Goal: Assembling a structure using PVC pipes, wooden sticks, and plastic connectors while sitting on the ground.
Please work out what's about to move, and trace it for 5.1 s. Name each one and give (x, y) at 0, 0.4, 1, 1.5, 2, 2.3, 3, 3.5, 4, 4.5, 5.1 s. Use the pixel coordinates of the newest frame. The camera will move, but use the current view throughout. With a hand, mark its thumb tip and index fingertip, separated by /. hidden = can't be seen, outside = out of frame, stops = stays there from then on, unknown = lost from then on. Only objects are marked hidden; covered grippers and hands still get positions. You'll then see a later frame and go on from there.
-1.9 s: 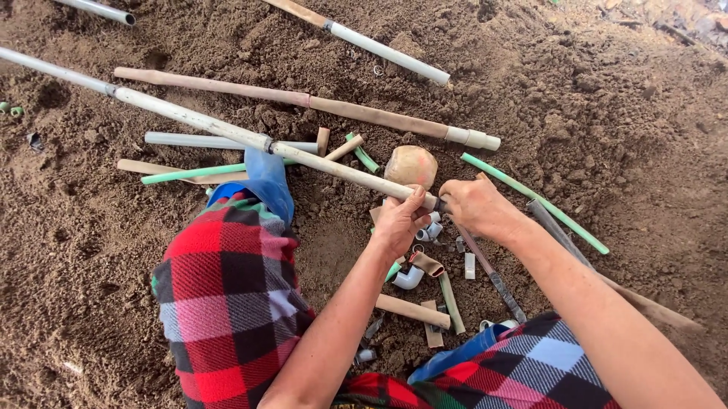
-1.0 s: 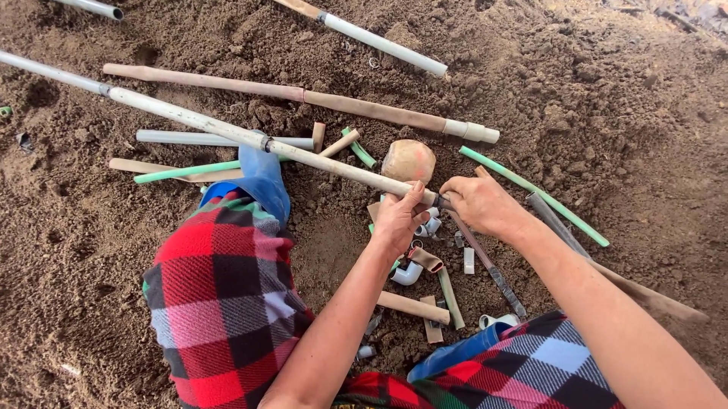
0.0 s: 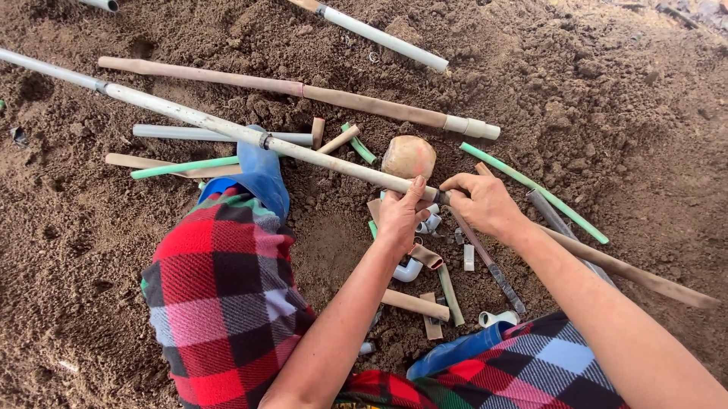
long tan hose piece: (582, 251) (588, 244) (588, 243) (586, 238) (578, 234) (582, 233) (586, 232) (584, 232) (580, 236) (579, 236) (577, 244)

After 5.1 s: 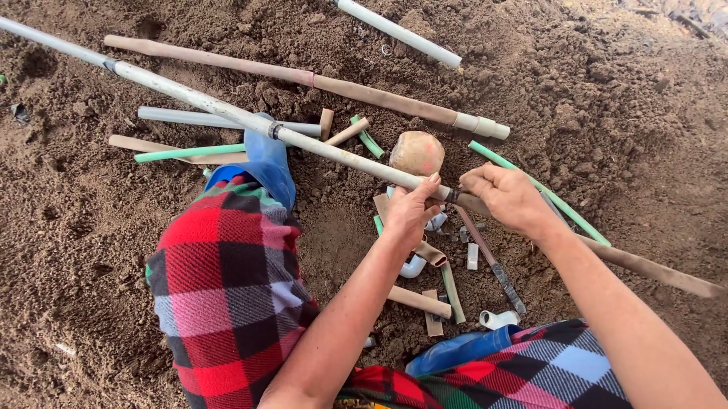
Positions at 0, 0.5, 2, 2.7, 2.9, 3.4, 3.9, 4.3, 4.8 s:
long tan hose piece: (591, 247) (588, 245) (590, 247) (590, 249) (592, 252) (630, 281) (588, 266) (578, 272) (625, 263)
black rubber tie strip: (453, 194) (449, 195) (447, 196) (449, 198) (450, 198) (456, 197) (451, 203) (454, 204) (459, 227)
right hand: (472, 180)/(465, 179) (460, 198)/(455, 194) (460, 197)/(452, 192) (461, 195)/(451, 190) (459, 192)/(456, 188) (473, 190)/(456, 185) (453, 194)/(448, 189) (464, 193)/(458, 193) (466, 244)/(462, 239)

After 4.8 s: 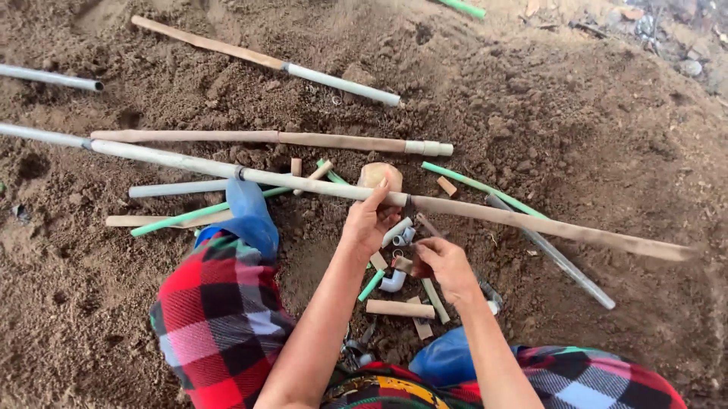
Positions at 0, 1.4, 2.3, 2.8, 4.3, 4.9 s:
long white jointed PVC pipe: (188, 162) (201, 162) (205, 174) (216, 178) (225, 179) (180, 172)
long tan hose piece: (552, 227) (530, 249) (497, 253) (486, 247) (473, 261) (525, 256)
black rubber tie strip: (412, 227) (411, 210) (632, 174) (440, 191) hidden hidden
left hand: (387, 180)/(386, 193) (386, 201)/(382, 203) (385, 217)/(384, 214) (359, 217)/(351, 214) (329, 246)/(326, 222) (362, 228)/(354, 213)
right hand: (420, 241)/(417, 238) (414, 204)/(413, 207) (617, 193)/(621, 186) (435, 206)/(437, 207) (413, 247)/(419, 240) (451, 235)/(460, 239)

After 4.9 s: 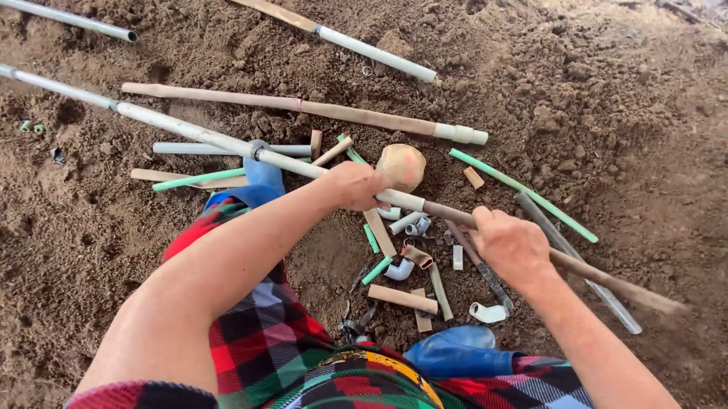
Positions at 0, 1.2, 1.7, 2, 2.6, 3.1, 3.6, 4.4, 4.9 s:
long white jointed PVC pipe: (210, 136) (176, 111) (177, 111) (180, 121) (178, 122) (170, 121) (170, 124) (154, 143) (179, 133)
long tan hose piece: (557, 258) (546, 271) stops
gray PVC elbow connector: (417, 227) hidden (417, 229) (430, 205) (409, 202) (402, 190) (390, 181) (447, 192) (414, 201)
left hand: (385, 210)/(378, 194) (349, 179)/(349, 161) (349, 185)/(354, 165) (352, 190)/(357, 171) (354, 191)/(356, 174) (364, 198)/(361, 182) (362, 209)/(371, 185) (358, 214)/(356, 200) (369, 213)/(376, 195)
right hand: (478, 227)/(488, 232) (409, 230)/(411, 222) (419, 230)/(428, 222) (438, 205)/(443, 197) (422, 191)/(415, 200) (418, 190)/(409, 192) (403, 189)/(395, 188) (452, 195)/(449, 195) (409, 207)/(417, 194)

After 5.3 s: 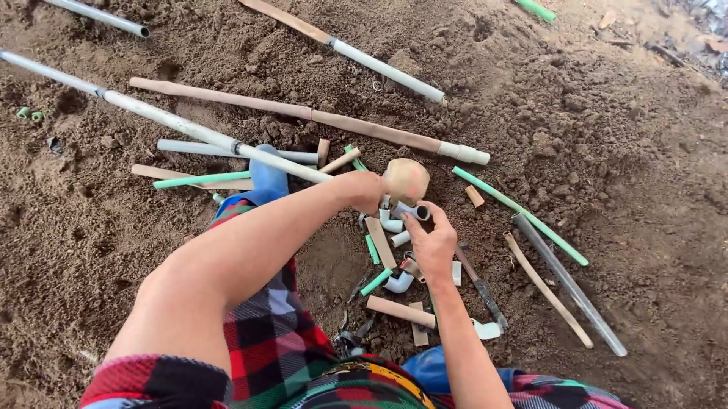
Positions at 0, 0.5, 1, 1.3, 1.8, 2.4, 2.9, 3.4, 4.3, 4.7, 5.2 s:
long white jointed PVC pipe: (193, 128) (194, 130) (201, 131) (201, 129) (211, 132) (219, 134) (231, 146) (233, 153) (225, 145) stops
gray PVC elbow connector: (411, 212) (405, 211) (408, 209) (409, 210) (423, 210) (426, 209) (416, 216) (408, 222) (421, 218) stops
short light gray pipe piece: (402, 239) (402, 239) (402, 239) (402, 239) (402, 239) (402, 239) (402, 239) (415, 230) (438, 238) (456, 244) (432, 239)
left hand: (379, 217)/(384, 198) (381, 224)/(376, 200) (385, 228)/(385, 201) (366, 223)/(355, 203) (381, 216)/(366, 202) (385, 212)/(375, 194) (395, 217)/(389, 207) (383, 221)/(383, 211) (394, 224)/(395, 202) (395, 214)/(399, 186) (408, 224)/(400, 197)
right hand: (404, 214)/(421, 203) (395, 217)/(415, 201) (399, 214)/(416, 199) (400, 214)/(412, 204) (415, 209)/(419, 202) (434, 192)/(426, 198) (463, 224)/(456, 227) (410, 243)/(412, 235) (417, 248)/(418, 247) (423, 249)/(425, 246) (451, 240)/(462, 235)

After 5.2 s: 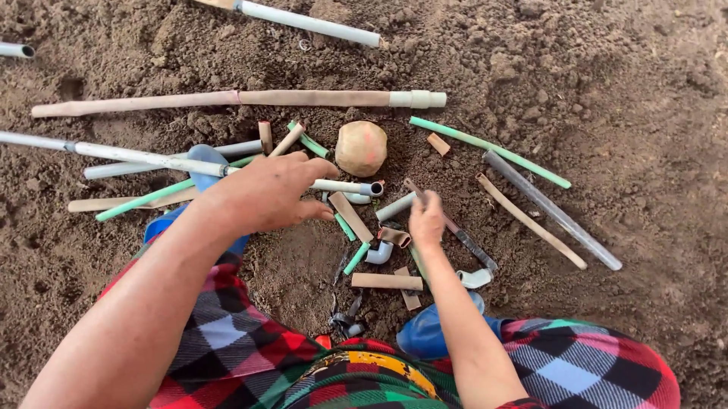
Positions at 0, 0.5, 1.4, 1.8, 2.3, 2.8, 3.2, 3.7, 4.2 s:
long white jointed PVC pipe: (171, 162) (171, 162) (171, 162) (171, 162) (171, 162) (171, 162) (171, 162) (173, 165) (183, 174)
long tan hose piece: (530, 224) (530, 224) (469, 142) (465, 142) (493, 145) (493, 154) (469, 147) (435, 160) (423, 199)
left hand: (336, 215)/(324, 185) (308, 191)/(303, 152) (298, 193)/(296, 151) (304, 191)/(303, 147) (308, 183)/(310, 145) (313, 179)/(311, 139) (317, 189)/(313, 149) (354, 195)/(353, 206) (334, 192)/(339, 198)
right hand: (417, 200)/(427, 191) (509, 228)/(524, 211) (456, 140)/(459, 132) (451, 142)/(449, 139) (473, 141)/(473, 139) (447, 163)/(450, 158) (411, 157)/(415, 156) (376, 180)/(385, 176) (363, 208)/(370, 199)

